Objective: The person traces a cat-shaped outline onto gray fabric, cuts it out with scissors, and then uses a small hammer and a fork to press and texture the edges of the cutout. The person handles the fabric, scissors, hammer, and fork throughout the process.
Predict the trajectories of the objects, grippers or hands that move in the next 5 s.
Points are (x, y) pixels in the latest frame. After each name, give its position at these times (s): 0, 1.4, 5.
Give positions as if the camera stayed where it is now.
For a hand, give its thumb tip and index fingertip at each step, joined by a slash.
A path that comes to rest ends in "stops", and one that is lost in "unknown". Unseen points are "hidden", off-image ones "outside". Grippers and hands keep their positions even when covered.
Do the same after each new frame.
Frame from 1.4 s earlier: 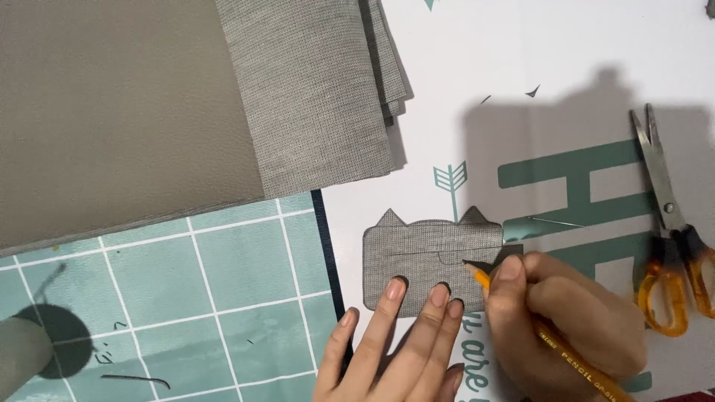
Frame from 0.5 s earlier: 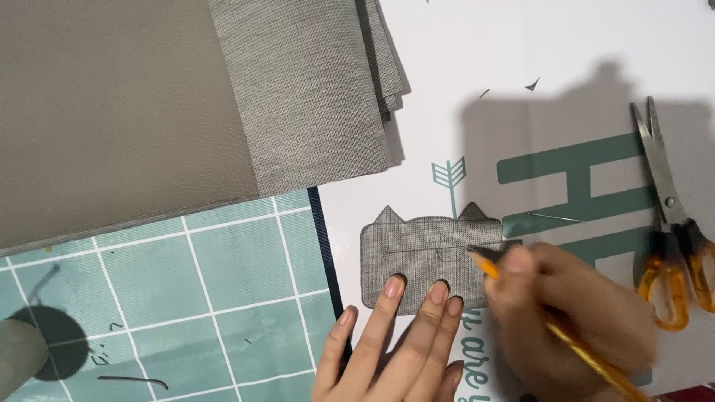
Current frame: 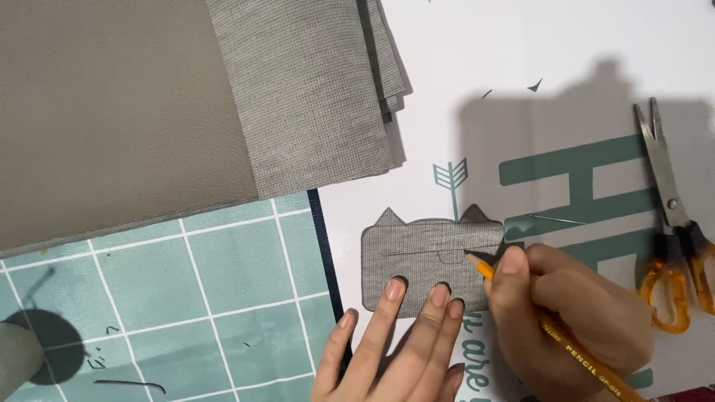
yellow pencil: (552, 328) hidden outside
gray rectangular fabric piece: (429, 279) (441, 251) (441, 251)
left hand: (462, 366)/(458, 301) outside outside

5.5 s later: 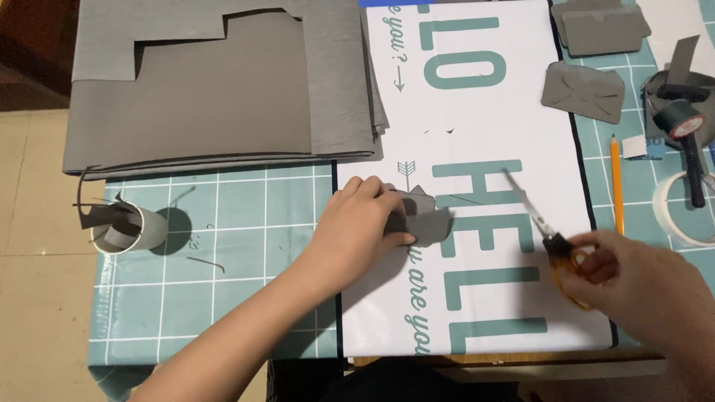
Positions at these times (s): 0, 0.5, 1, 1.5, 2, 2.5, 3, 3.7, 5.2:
orange-handled scissors: (553, 241) (570, 238) (511, 234) (508, 306) (480, 326) (480, 319) (481, 323) (481, 323) (474, 330)
gray rectangular fabric piece: (416, 228) (423, 225) (439, 221) (427, 218) (428, 231) (431, 236) (432, 238) (431, 239) (427, 250)
left hand: (411, 242)/(401, 211) (425, 243)/(411, 150) (434, 242)/(439, 199) (420, 214)/(423, 215) (420, 228)/(433, 204) (425, 237)/(438, 197) (427, 239)/(439, 200) (425, 238)/(441, 199) (417, 222)/(434, 199)
right hand: (566, 280)/(576, 250) (538, 282)/(542, 248) (446, 256)/(473, 236) (472, 343)/(471, 301) (450, 354)/(452, 336) (454, 354)/(455, 339) (456, 354)/(456, 344) (458, 348)/(460, 346) (449, 359)/(460, 368)

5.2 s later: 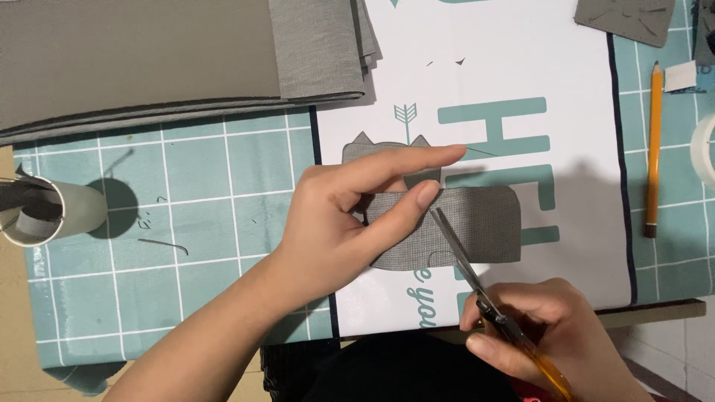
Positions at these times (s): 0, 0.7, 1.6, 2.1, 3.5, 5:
orange-handled scissors: (489, 307) (486, 319) (485, 332) (484, 338) (523, 297) (507, 284)
gray rectangular fabric piece: (445, 228) (446, 241) (442, 257) (433, 270) (511, 187) (500, 179)
left hand: (432, 190)/(455, 156) (434, 194)/(443, 159) (440, 203)/(452, 177) (444, 215)/(456, 190) (443, 214)/(418, 197) (437, 208)/(406, 208)
right hand: (459, 338)/(470, 346) (463, 348)/(474, 357) (460, 364)/(468, 370) (458, 371)/(478, 381) (491, 332)/(478, 310) (470, 307)/(475, 300)

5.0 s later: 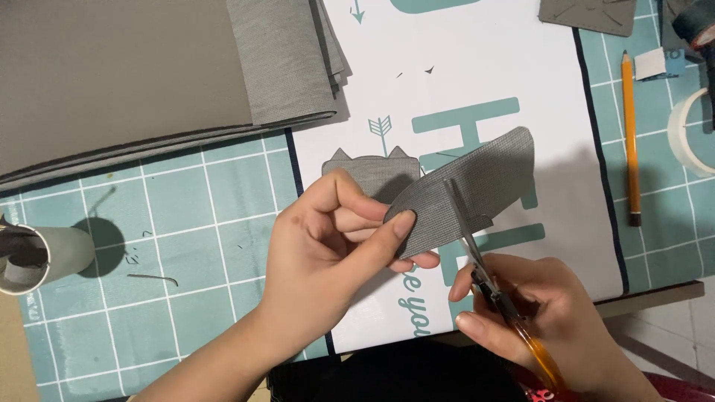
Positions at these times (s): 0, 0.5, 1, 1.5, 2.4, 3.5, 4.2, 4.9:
orange-handled scissors: (492, 290) (495, 284) (490, 298) (491, 295) (492, 301) (507, 332) (506, 332) (483, 299)
gray rectangular fabric piece: (464, 195) (459, 189) (443, 209) (451, 205) (457, 218) (437, 211) (435, 208) (411, 218)
left hand: (406, 229)/(376, 231) (409, 231)/(378, 235) (414, 232)/(403, 213) (413, 232)/(399, 229) (417, 244)/(397, 242) (428, 261)/(394, 264) (430, 261)/(397, 264) (404, 228)/(388, 230)
right hand: (457, 316)/(462, 309) (462, 307)/(469, 309) (458, 319)/(466, 319) (457, 317)/(466, 319) (456, 326)/(466, 323) (446, 305)/(438, 304) (440, 301)/(455, 319) (450, 330)/(443, 304)

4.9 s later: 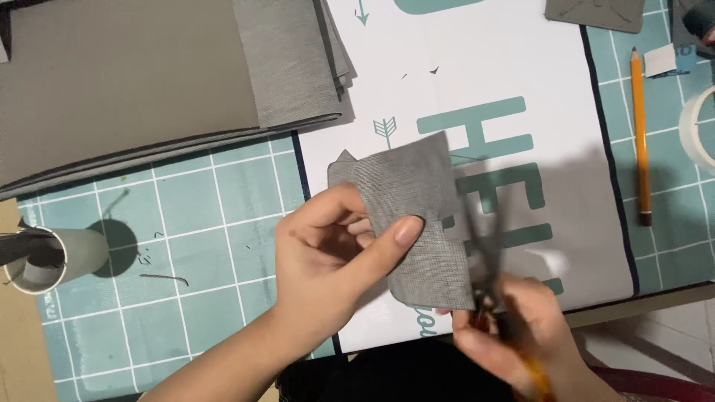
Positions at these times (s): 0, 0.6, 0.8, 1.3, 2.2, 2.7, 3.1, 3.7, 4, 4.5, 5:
orange-handled scissors: (492, 301) (608, 190) (664, 153) (680, 81) (563, 162) (582, 158) (612, 157) (582, 174) stops
gray rectangular fabric piece: (418, 221) (437, 240) (422, 217) (416, 208) (430, 210) (393, 171) (365, 161) (367, 142) (370, 145) (367, 141) (375, 130)
small gray fabric offcut: hidden (467, 241) (519, 164) (560, 110) (560, 110) (560, 110) (560, 110) (560, 110) (554, 106) (642, 127) (296, 224)
left hand: (411, 231)/(395, 233) (433, 240)/(410, 250) (420, 226)/(403, 231) (417, 215)/(411, 185) (435, 234)/(451, 234) (387, 188)/(381, 170) (361, 165)/(359, 147) (365, 159)/(363, 118) (368, 162)/(363, 121) (369, 167)/(363, 121) (375, 161)/(372, 122)
right hand: (458, 332)/(451, 307) (481, 244)/(502, 215) (534, 157)/(552, 160) (576, 123)/(616, 96) (548, 195)/(570, 152) (553, 190)/(576, 152) (548, 200)/(562, 181) (563, 108)/(574, 107) (561, 108)/(568, 113) (662, 128)/(651, 129) (317, 238)/(306, 217)

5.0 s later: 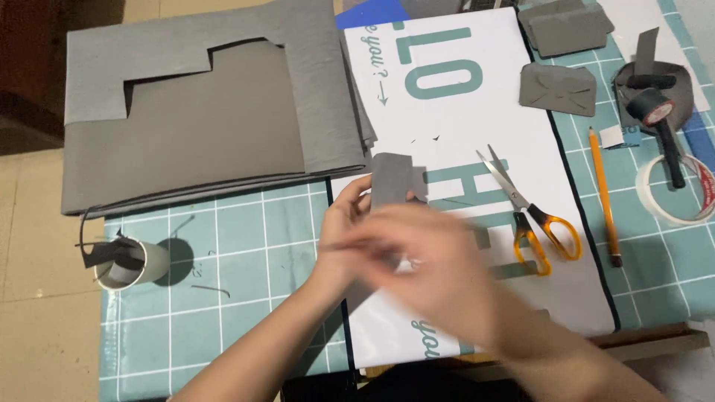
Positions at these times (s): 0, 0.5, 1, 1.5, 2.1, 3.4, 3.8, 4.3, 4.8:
gray rectangular fabric piece: (392, 182) (351, 169) (179, 244) (133, 336) (168, 315) (392, 238) stops
small gray fabric offcut: (333, 246) (233, 253) stops
left hand: (392, 205)/(389, 177) (347, 188)/(331, 164) (195, 264)/(165, 237) (153, 352)/(105, 328) (198, 333)/(150, 308) (360, 234)/(347, 206) (354, 228)/(340, 209) (372, 244)/(347, 217) (373, 230)/(340, 200)
right hand: (351, 253)/(345, 236) (445, 125)/(442, 99) (303, 249)/(341, 189) (244, 320)/(245, 247) (302, 316)/(288, 331) (429, 247)/(439, 227) (431, 240)/(448, 224) (432, 242)/(441, 227) (461, 215)/(464, 206)

